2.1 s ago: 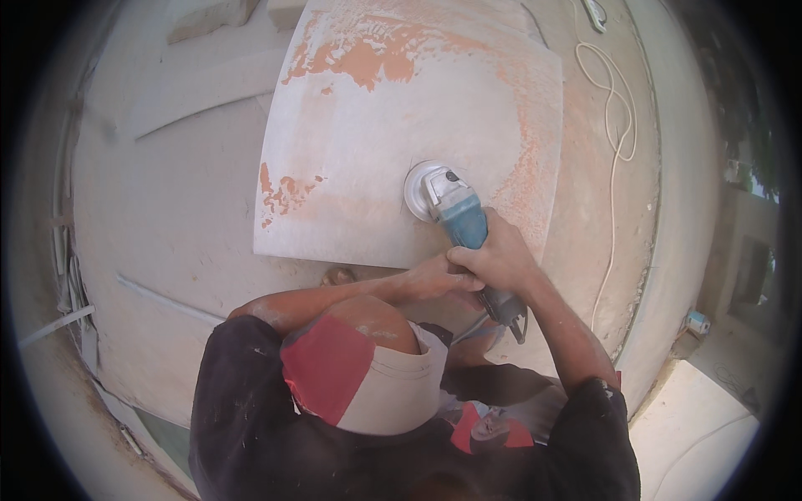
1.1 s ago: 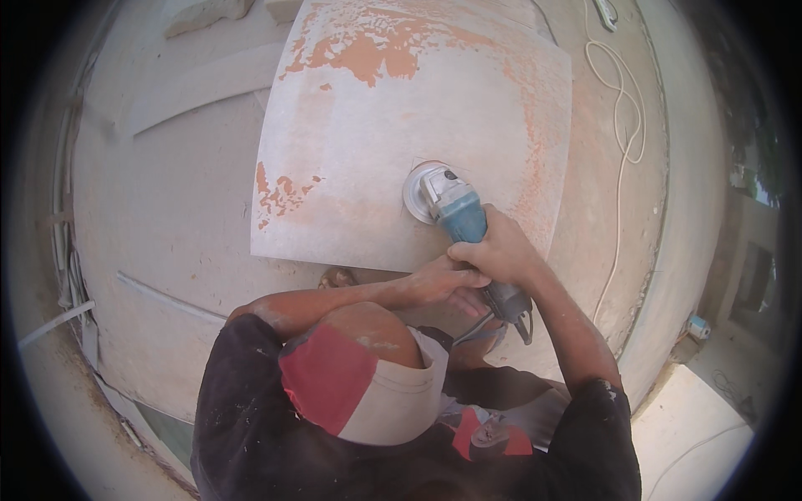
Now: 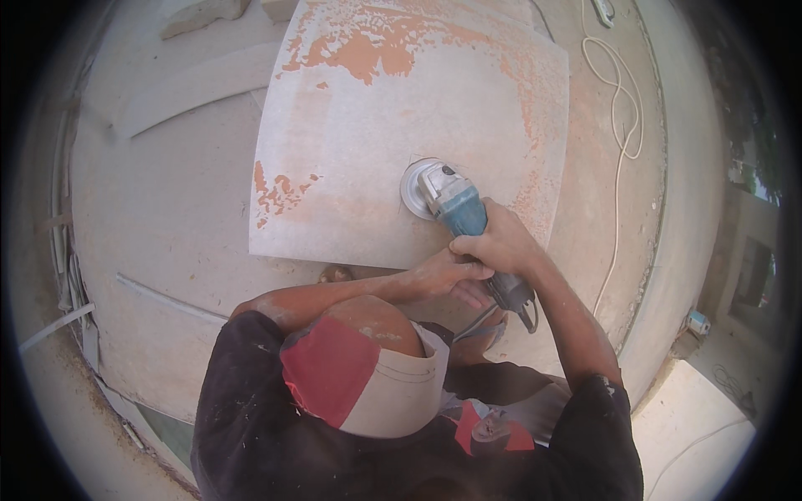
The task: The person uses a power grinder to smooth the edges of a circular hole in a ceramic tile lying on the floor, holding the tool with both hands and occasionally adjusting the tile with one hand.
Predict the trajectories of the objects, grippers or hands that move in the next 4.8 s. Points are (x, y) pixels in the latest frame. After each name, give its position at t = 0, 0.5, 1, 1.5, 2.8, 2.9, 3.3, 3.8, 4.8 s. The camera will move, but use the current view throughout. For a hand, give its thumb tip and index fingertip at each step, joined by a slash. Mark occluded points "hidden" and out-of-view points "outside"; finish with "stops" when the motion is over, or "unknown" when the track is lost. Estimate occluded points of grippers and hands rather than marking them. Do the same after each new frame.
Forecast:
teal angle grinder: (469, 224) (470, 230) (470, 224) (474, 223) (441, 237) (442, 237) (443, 234) (446, 233) (449, 233)
left hand: (490, 270)/(494, 264) (490, 278)/(495, 269) (490, 269)/(500, 263) (494, 266)/(503, 264) (450, 289)/(450, 281) (450, 287)/(451, 280) (455, 284)/(453, 276) stops
right hand: (460, 245)/(475, 219) (462, 252)/(477, 225) (462, 245)/(477, 220) (463, 243)/(479, 222) (431, 251)/(445, 225) (431, 250)/(446, 225) (434, 250)/(447, 229) (437, 248)/(452, 232) (441, 248)/(452, 231)

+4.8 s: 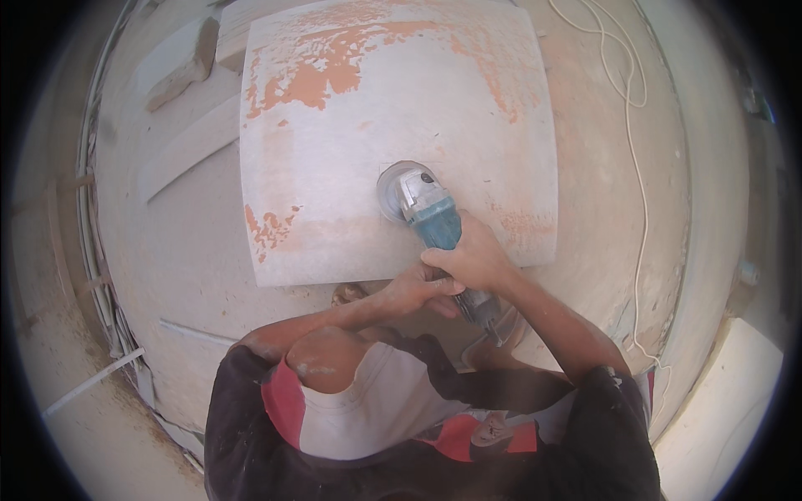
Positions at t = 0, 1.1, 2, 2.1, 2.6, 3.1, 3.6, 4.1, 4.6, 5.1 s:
teal angle grinder: (442, 235) (466, 224) (470, 222) (471, 221) (472, 220) (472, 219) stops
left hand: (460, 285)/(464, 276) (489, 265)/(509, 267) (496, 261)/(518, 268) (496, 262)/(517, 267) (497, 262)/(516, 264) (498, 262)/(519, 267) (501, 261)/(526, 270) stops
right hand: (430, 254)/(446, 232) (456, 246)/(462, 219) (459, 243)/(469, 220) (459, 243)/(469, 220) (461, 244)/(470, 220) (462, 242)/(472, 218) (462, 242)/(480, 213) stops

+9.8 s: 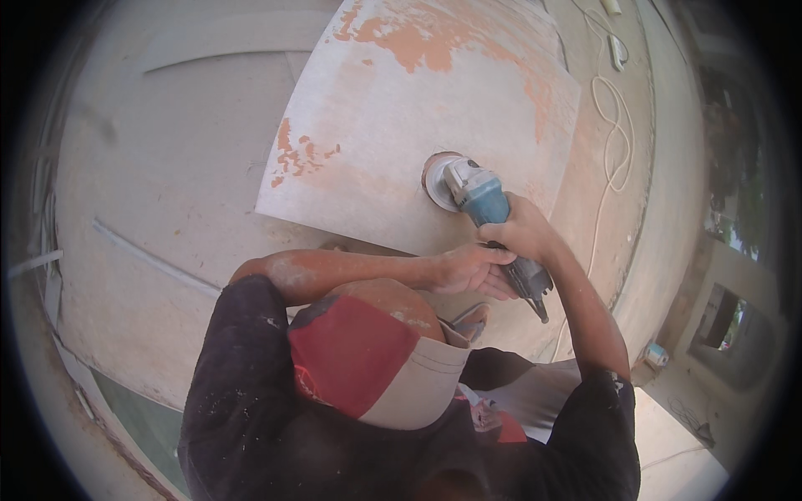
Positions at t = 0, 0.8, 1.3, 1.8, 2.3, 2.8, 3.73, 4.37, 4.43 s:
teal angle grinder: (491, 214) (490, 212) (490, 212) (490, 215) (492, 214) (490, 214) (491, 214) (537, 197) (551, 192)
right hand: (486, 232)/(494, 214) (485, 230)/(493, 210) (484, 230)/(494, 210) (485, 234)/(497, 213) (486, 232)/(498, 211) (485, 231)/(495, 209) (487, 233)/(499, 212) (527, 212)/(532, 191) (540, 208)/(545, 188)

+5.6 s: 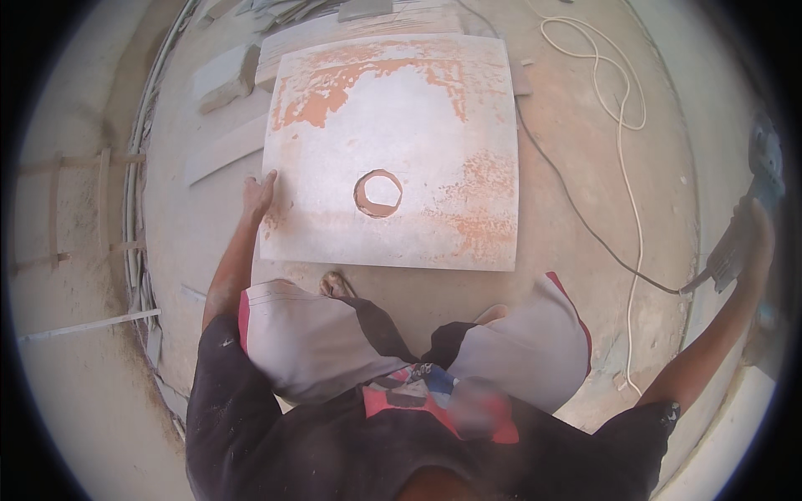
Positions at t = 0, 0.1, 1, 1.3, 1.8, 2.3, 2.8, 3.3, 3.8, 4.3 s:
teal angle grinder: (761, 200) (762, 210) (706, 211) (703, 233) (699, 257) (683, 248) (612, 163) (442, 187) (402, 193) (405, 191)
large white tile with circular hole: (390, 144) (393, 143) (409, 137) (408, 131) (415, 127) (411, 117) stops
left hand: (275, 175)/(256, 183) (281, 181)/(266, 190) (429, 161)/(434, 129) (533, 168)/(517, 155) (534, 111)/(510, 108) (510, 74)/(500, 67) (400, 157)/(391, 156) (438, 239)/(452, 228) (386, 245)/(406, 233) (391, 235)/(409, 226)
right hand: (756, 208)/(748, 204) (756, 215)/(748, 210) (704, 210)/(697, 193) (700, 232)/(696, 215) (697, 259)/(692, 246) (681, 247)/(676, 231) (606, 163)/(599, 157) (421, 183)/(440, 179) (383, 192)/(413, 193) (388, 190)/(415, 194)

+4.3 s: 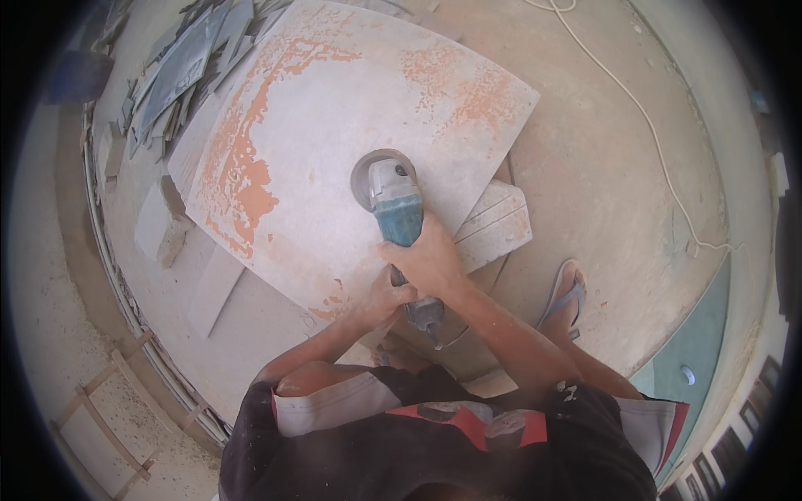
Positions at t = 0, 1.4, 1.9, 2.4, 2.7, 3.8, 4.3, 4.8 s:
left hand: (422, 290)/(429, 261) (422, 281)/(431, 253) (421, 279)/(431, 248) (421, 281)/(430, 247) (423, 277)/(434, 249) (418, 281)/(426, 257) (417, 276)/(426, 256) (419, 272)/(427, 256)

